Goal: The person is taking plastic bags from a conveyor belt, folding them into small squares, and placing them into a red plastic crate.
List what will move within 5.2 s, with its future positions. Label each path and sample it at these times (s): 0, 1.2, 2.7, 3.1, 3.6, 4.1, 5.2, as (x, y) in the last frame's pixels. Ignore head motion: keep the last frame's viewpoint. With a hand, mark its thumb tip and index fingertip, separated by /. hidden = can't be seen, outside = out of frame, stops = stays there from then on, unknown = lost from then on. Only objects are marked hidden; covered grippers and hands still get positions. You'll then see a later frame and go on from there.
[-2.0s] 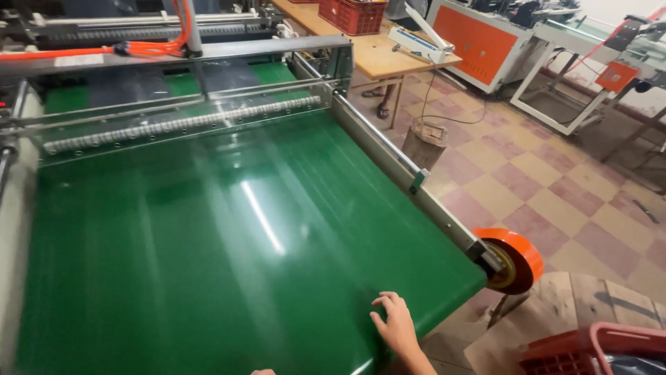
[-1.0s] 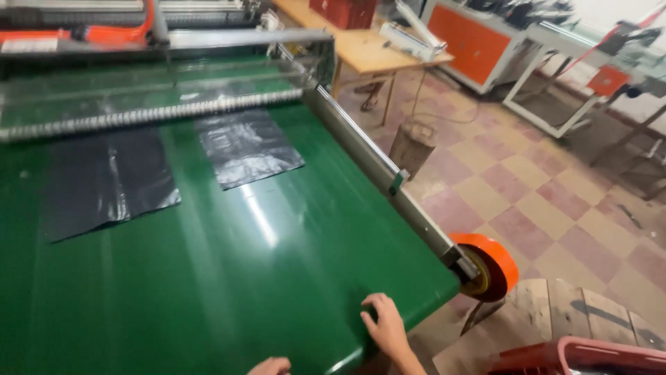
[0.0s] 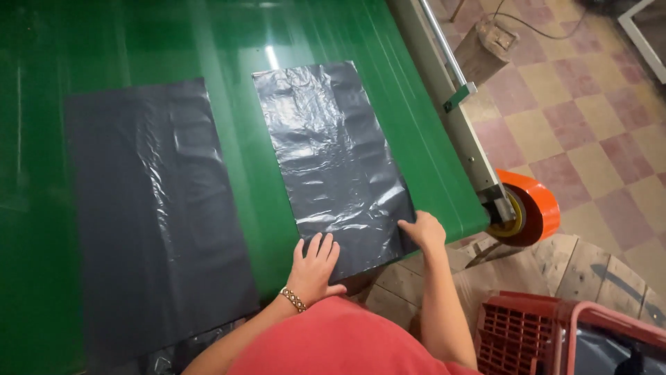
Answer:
black plastic bag: (333, 167) (318, 165) (326, 185) (328, 184) (334, 181) (339, 197) (345, 195)
black plastic bag: (158, 214) (158, 214) (158, 214) (158, 214) (158, 214) (158, 214) (146, 208)
left hand: (341, 290)/(336, 246) (267, 133)/(259, 136) (265, 173)/(259, 168) (334, 192)/(327, 165) (295, 211)/(289, 212) (303, 172)/(315, 199) (229, 308)/(226, 287)
right hand: (397, 221)/(413, 223) (360, 124)/(365, 120) (378, 194)/(375, 190) (311, 190)/(319, 158) (330, 202)/(326, 176) (352, 221)/(348, 227) (252, 275)/(238, 255)

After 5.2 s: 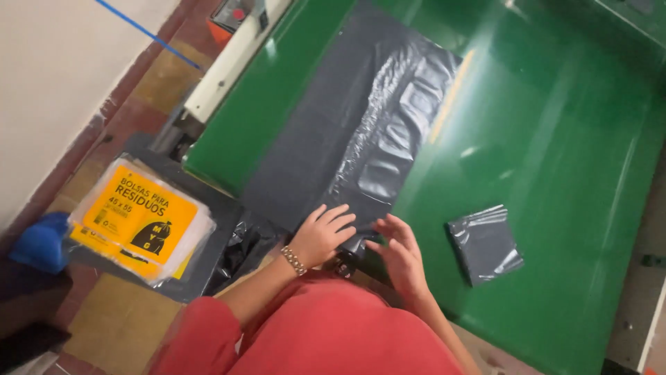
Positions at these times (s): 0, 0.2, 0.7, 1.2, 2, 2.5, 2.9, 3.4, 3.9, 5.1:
black plastic bag: (485, 245) (485, 245) (485, 245) (485, 245) (485, 245) (485, 245) (485, 245) (485, 245) (485, 245) (476, 235)
black plastic bag: (354, 125) (348, 125) (343, 131) (355, 131) (364, 112) (355, 122) (352, 138) (357, 165) (370, 177) (485, 237)
left hand: (340, 244)/(353, 229) (347, 244)/(353, 226) (243, 194)/(268, 188) (326, 102)/(327, 97) (380, 92)/(375, 94) (307, 58)/(338, 80) (312, 128)/(311, 102) (319, 201)/(311, 191) (356, 153)/(344, 152) (484, 214)/(478, 208)
right hand: (390, 242)/(389, 217) (373, 242)/(382, 205) (358, 233)/(355, 227) (413, 184)/(414, 184) (420, 102)/(431, 95) (394, 158)/(391, 149) (381, 187)/(379, 171) (320, 198)/(319, 181) (370, 203)/(371, 196) (495, 256)/(532, 257)

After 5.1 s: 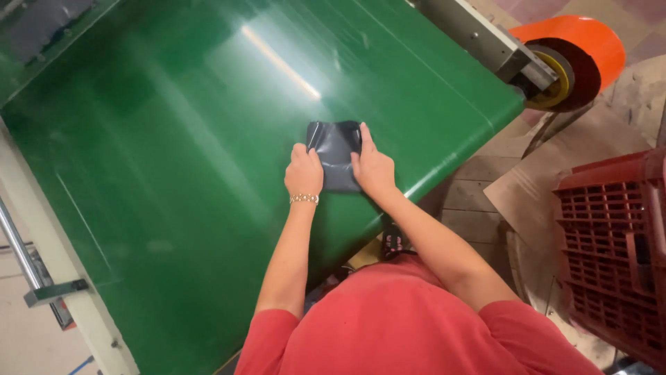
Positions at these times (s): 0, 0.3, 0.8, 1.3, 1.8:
black plastic bag: (335, 159) (340, 160) (400, 174) outside outside
black plastic bag: (335, 156) (340, 157) (405, 170) outside outside
left hand: (313, 150)/(306, 152) (326, 147)/(306, 145) (365, 185)/(351, 167) (361, 194)/(355, 183) (358, 196)/(355, 189)
right hand: (354, 155)/(364, 124) (355, 159)/(369, 112) (438, 170)/(428, 149) outside outside

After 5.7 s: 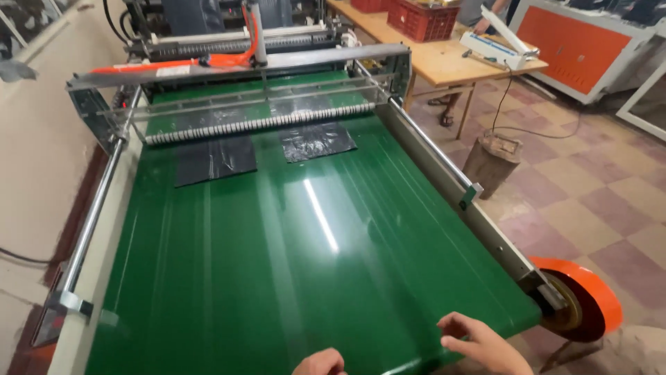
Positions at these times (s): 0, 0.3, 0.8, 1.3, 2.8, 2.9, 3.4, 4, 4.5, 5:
black plastic bag: (314, 133) (314, 133) (314, 133) (367, 236) (341, 210) (341, 209) (341, 218) (352, 240) (350, 256) (367, 274)
left hand: (346, 371)/(338, 374) (364, 369)/(357, 367) outside/(380, 343) outside/(386, 345) (309, 225)/(302, 217) (316, 226)/(309, 217) (296, 240)/(331, 241) (337, 270)/(326, 254) (344, 299)/(326, 266) (371, 304)/(365, 307)
right hand: (441, 339)/(438, 332) (438, 313)/(445, 301) (429, 292)/(450, 280) (446, 312)/(454, 320) (371, 217)/(374, 197) (369, 219)/(374, 203) (387, 233)/(380, 229) (394, 276)/(388, 268) (377, 262)/(382, 238) (371, 332)/(358, 319)

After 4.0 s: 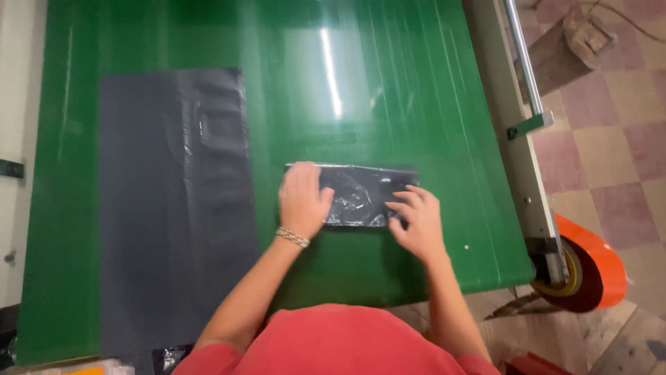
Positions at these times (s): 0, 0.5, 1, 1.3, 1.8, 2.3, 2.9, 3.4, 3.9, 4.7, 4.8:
black plastic bag: (352, 196) (345, 198) (360, 220) (375, 207) (372, 213) stops
black plastic bag: (177, 206) (177, 206) (177, 206) (177, 206) (177, 206) (173, 205) (175, 220) (200, 206) (213, 185) (196, 217) (200, 217)
left hand: (328, 190)/(318, 169) (327, 227)/(314, 183) (356, 244)/(349, 240) (355, 199)/(340, 200) (296, 268)/(276, 241) (225, 318)/(226, 302) (113, 343)/(121, 328) (107, 198)/(100, 192) (131, 136)/(125, 136) (76, 194)/(127, 193) (99, 201)/(126, 198)
right hand: (393, 219)/(389, 208) (377, 191)/(393, 163) (348, 265)/(338, 250) (390, 228)/(385, 231) (333, 274)/(330, 259) (253, 317)/(219, 293) (222, 319)/(217, 320) (259, 209)/(261, 204) (250, 132)/(254, 111) (237, 234)/(224, 233) (243, 241)/(230, 242)

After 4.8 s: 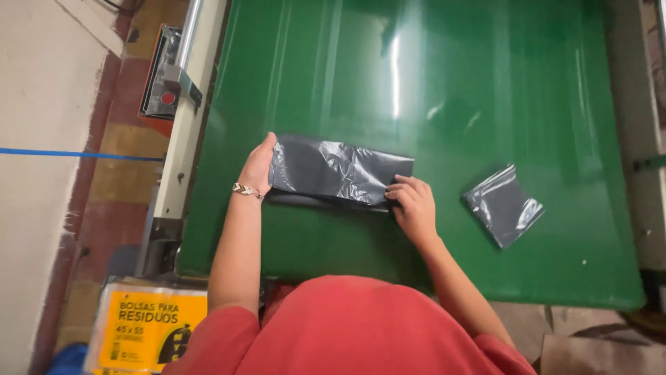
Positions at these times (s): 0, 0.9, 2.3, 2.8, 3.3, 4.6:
black plastic bag: (503, 205) (503, 205) (507, 216) (504, 214) (614, 299) outside
black plastic bag: (339, 173) (350, 194) (477, 202) (474, 202) (533, 260) outside
left hand: (274, 136)/(289, 139) (353, 193)/(349, 207) (504, 193)/(487, 188) (502, 190)/(494, 173) (629, 292)/(638, 265) (522, 256)/(526, 249)
right hand: (392, 201)/(387, 198) (352, 242)/(343, 237) (516, 236)/(557, 228) (514, 232)/(567, 217) (636, 309)/(647, 295) outside

